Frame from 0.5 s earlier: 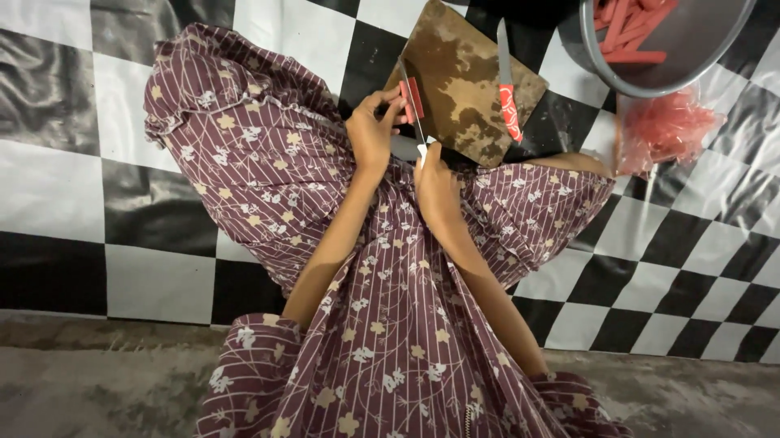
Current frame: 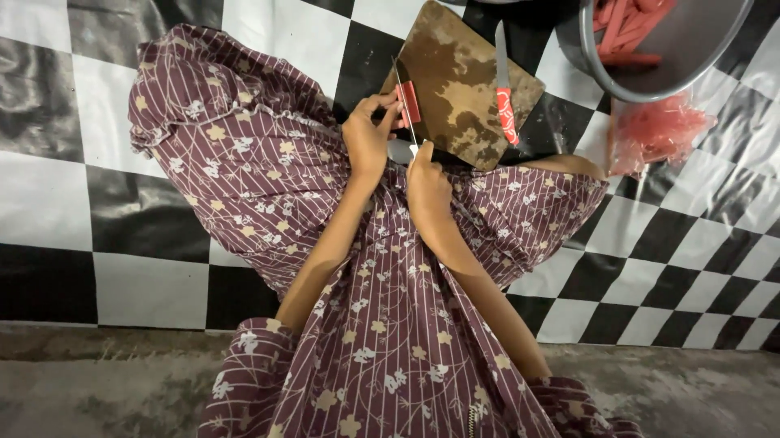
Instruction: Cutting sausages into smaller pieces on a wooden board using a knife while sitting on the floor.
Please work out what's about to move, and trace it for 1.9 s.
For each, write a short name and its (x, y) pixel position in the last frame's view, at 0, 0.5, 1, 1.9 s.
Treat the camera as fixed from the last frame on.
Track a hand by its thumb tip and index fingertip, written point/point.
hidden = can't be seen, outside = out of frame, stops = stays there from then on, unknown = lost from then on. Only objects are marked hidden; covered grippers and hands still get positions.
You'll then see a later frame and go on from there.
white-handled kitchen knife: (407, 116) (404, 105) (438, 122) (519, 159)
short red sausage piece: (407, 103) (407, 104) (413, 112) (409, 80)
left hand: (402, 105)/(398, 96) (402, 107)/(397, 99) (411, 105)/(395, 106) (417, 94)/(394, 82)
right hand: (420, 159)/(431, 146) (411, 150)/(424, 136) (426, 162)/(440, 148) (486, 190)/(481, 191)

